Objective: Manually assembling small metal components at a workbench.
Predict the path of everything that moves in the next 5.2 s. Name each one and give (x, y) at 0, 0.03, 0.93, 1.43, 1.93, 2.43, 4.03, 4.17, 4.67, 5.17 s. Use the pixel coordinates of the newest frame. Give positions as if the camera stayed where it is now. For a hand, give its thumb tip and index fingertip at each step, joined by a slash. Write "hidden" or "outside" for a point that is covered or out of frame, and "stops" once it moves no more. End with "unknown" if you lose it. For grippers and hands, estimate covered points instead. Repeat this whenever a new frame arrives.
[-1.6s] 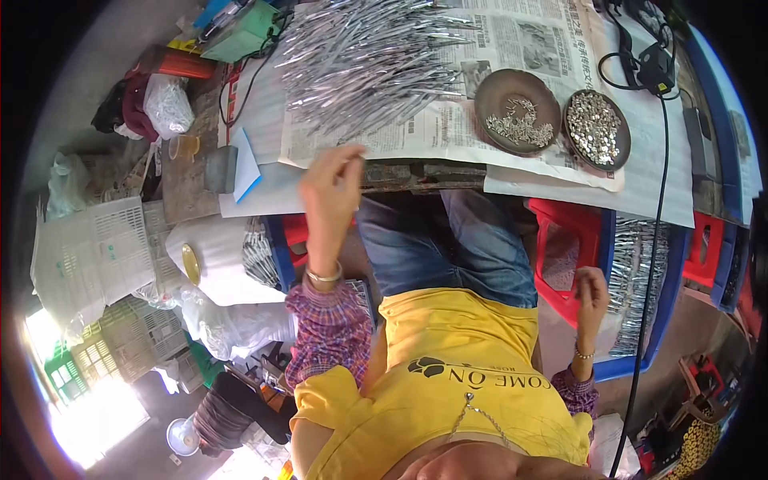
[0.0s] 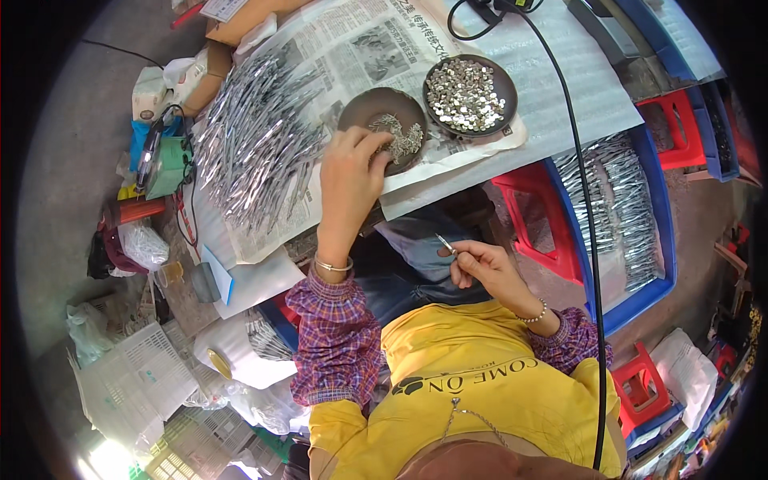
slim silver metal tweezer piece: (446, 245) (447, 245) (460, 237) (465, 233) (462, 235) (453, 243) (431, 237) (437, 233) (440, 233) (453, 238)
left hand: (380, 154)/(382, 141) (384, 155)/(386, 142) (378, 156)/(377, 149) (372, 170)/(368, 171) (422, 237)/(424, 228) (438, 245)/(434, 236) (429, 240)/(430, 233) (432, 238)/(431, 230) (434, 243)/(433, 231) (446, 249)/(446, 235)
right hand: (461, 256)/(443, 250) (460, 257)/(442, 251) (468, 247)/(453, 243) (477, 241)/(456, 239) (472, 244)/(455, 242) (464, 255)/(453, 243) (502, 142)/(495, 124) (501, 138)/(500, 123) (468, 231)/(466, 222) (461, 241)/(466, 231)

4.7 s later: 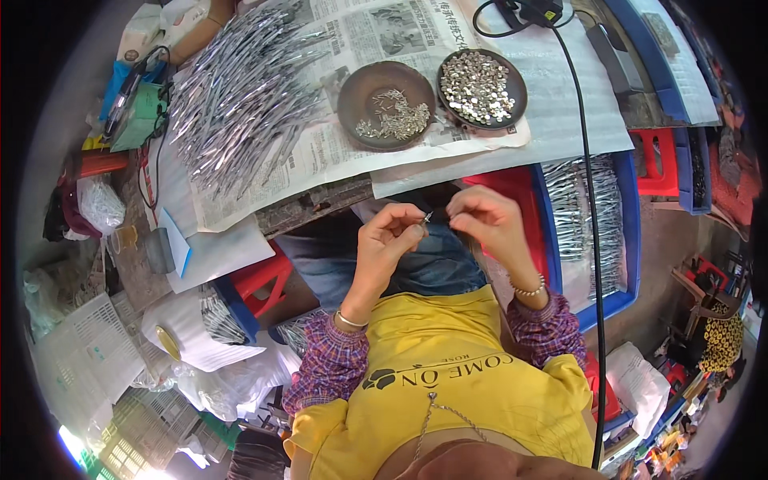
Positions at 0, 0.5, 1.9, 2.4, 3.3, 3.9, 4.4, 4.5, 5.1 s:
slim silver metal tweezer piece: (426, 220) (438, 227) (445, 229) (442, 224) (441, 229) (441, 233) (439, 227) (439, 228) (445, 235)
left hand: (419, 229)/(419, 217) (428, 237)/(431, 223) (434, 238)/(440, 225) (430, 238)/(435, 223) (434, 239)/(439, 226) (437, 241)/(441, 228) (434, 237)/(436, 223) (434, 238)/(436, 224) (442, 243)/(444, 228)
right hand: (455, 221)/(455, 212) (446, 231)/(451, 221) (454, 228)/(448, 223) (442, 232)/(441, 227) (452, 220)/(451, 216) (449, 229)/(450, 230) (452, 226)/(447, 228) (450, 231)/(448, 227) (451, 234)/(452, 238)

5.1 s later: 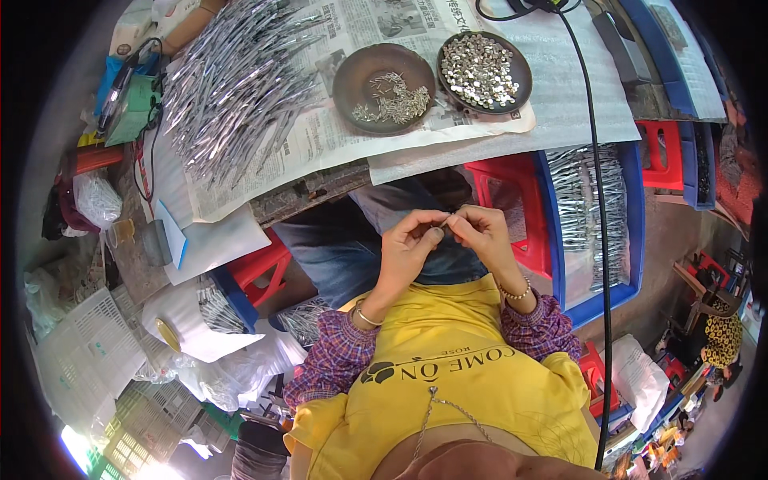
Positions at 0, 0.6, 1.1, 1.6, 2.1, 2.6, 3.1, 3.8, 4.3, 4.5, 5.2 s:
slim silver metal tweezer piece: (444, 223) (238, 241) (222, 240) (373, 242) (416, 241) (420, 240) (598, 256) hidden hidden hidden hidden
slim silver metal tweezer piece: hidden hidden hidden hidden hidden hidden hidden hidden (274, 142) (257, 161) (417, 230)
left hand: (440, 232)/(443, 216) (232, 246)/(232, 239) (223, 241)/(219, 243) (364, 235)/(367, 231) (409, 236)/(412, 228) (413, 240)/(409, 217) (417, 243)/(417, 228) (331, 217)/(332, 208) (263, 166)/(259, 169) (241, 186)/(239, 185) (405, 219)/(411, 204)
right hand: (450, 222)/(451, 226) (448, 223)/(443, 225) (432, 238)/(429, 237) (421, 239)/(417, 234) (423, 247)/(424, 237) (426, 248)/(424, 236) (612, 245)/(606, 239) (598, 246)/(597, 236) (477, 248)/(470, 240) (461, 253)/(455, 245) (431, 244)/(416, 234)

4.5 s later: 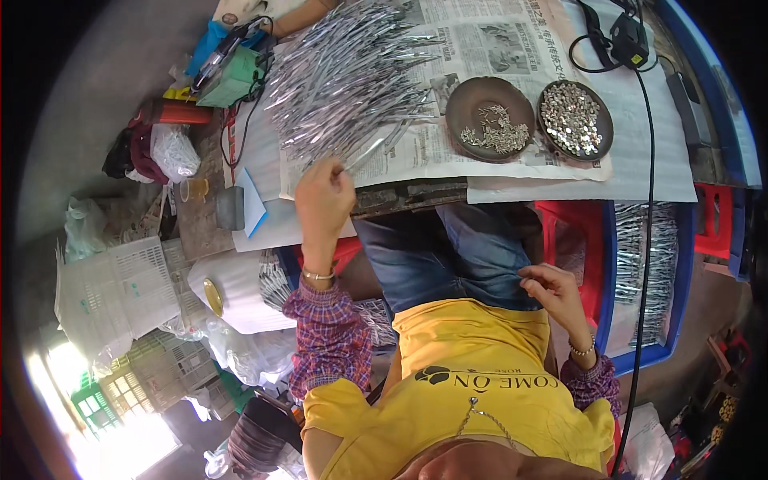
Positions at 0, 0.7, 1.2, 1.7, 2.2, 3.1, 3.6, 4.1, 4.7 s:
slim silver metal tweezer piece: (364, 154) (500, 252) (502, 257) (508, 254) (509, 253) (510, 249) (510, 256) (510, 258) (491, 241)
left hand: (343, 172)/(341, 170) (496, 237)/(506, 225) (496, 137)/(502, 127) (496, 133)/(498, 126) (488, 184)/(488, 179) (499, 247)/(499, 236) (503, 254)/(503, 236) (505, 252)/(502, 235) (490, 238)/(490, 232)
right hand: (530, 283)/(526, 274) (509, 267)/(497, 255) (512, 269)/(497, 262) (515, 267)/(502, 260) unknown

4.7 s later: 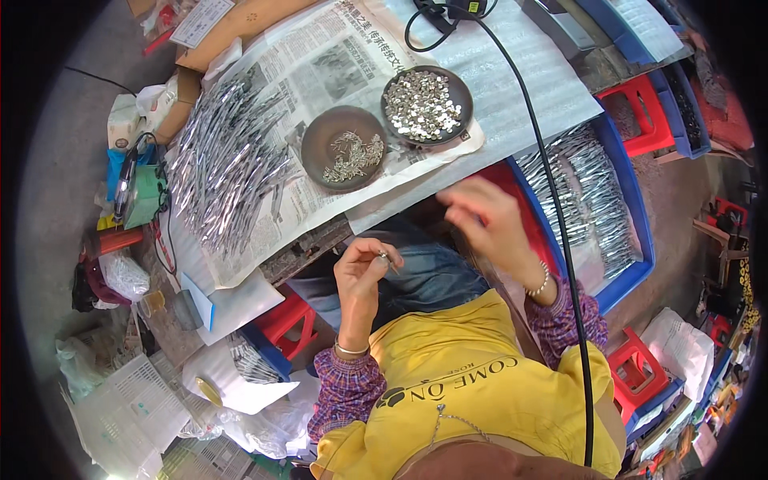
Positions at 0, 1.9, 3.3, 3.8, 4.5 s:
slim silver metal tweezer piece: (389, 260) (410, 247) stops
left hand: (387, 259)/(385, 253) (406, 261)/(404, 243) (412, 259)/(412, 243) stops
right hand: (453, 214)/(449, 197) (420, 246)/(415, 233) (425, 240)/(419, 240) (423, 243)/(422, 232) (422, 247)/(425, 243)

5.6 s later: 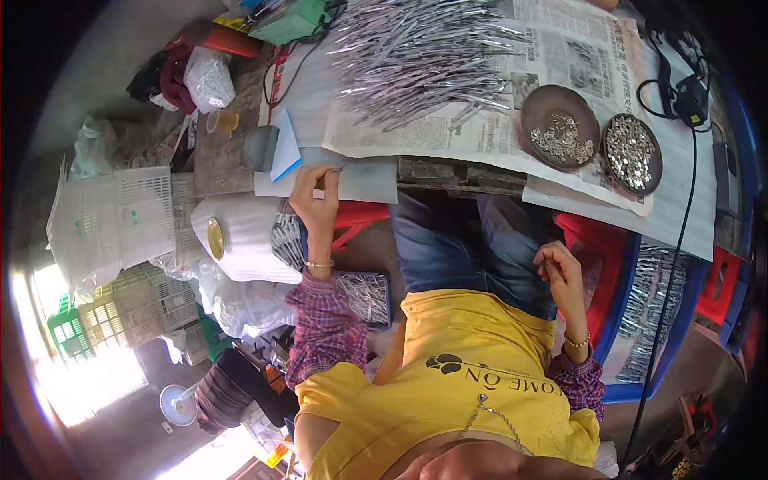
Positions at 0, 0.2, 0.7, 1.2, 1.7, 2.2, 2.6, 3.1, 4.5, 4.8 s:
slim silver metal tweezer piece: (337, 170) (387, 158) (361, 182) (518, 257) (523, 269) (631, 356) hidden hidden hidden hidden
slim silver metal tweezer piece: (466, 114) (466, 114) (466, 114) (466, 114) (466, 114) (466, 114) (466, 114) (466, 114) (466, 114) (496, 100)
left hand: (340, 172)/(341, 171) (377, 161)/(372, 161) (358, 183)/(356, 184) (513, 248)/(516, 245) (514, 256)/(518, 251) (519, 261)/(521, 258) (520, 259)/(521, 257) (536, 264)/(548, 260) (552, 246)/(570, 234) (496, 109)/(500, 102)
right hand: (546, 261)/(540, 264) (538, 263)/(529, 262) (536, 268)/(525, 263) (525, 266)/(525, 256) (537, 277)/(538, 266) (641, 357)/(639, 351) (618, 347)/(615, 341) (619, 348)/(613, 350) (557, 295)/(555, 289) (534, 298)/(535, 289)

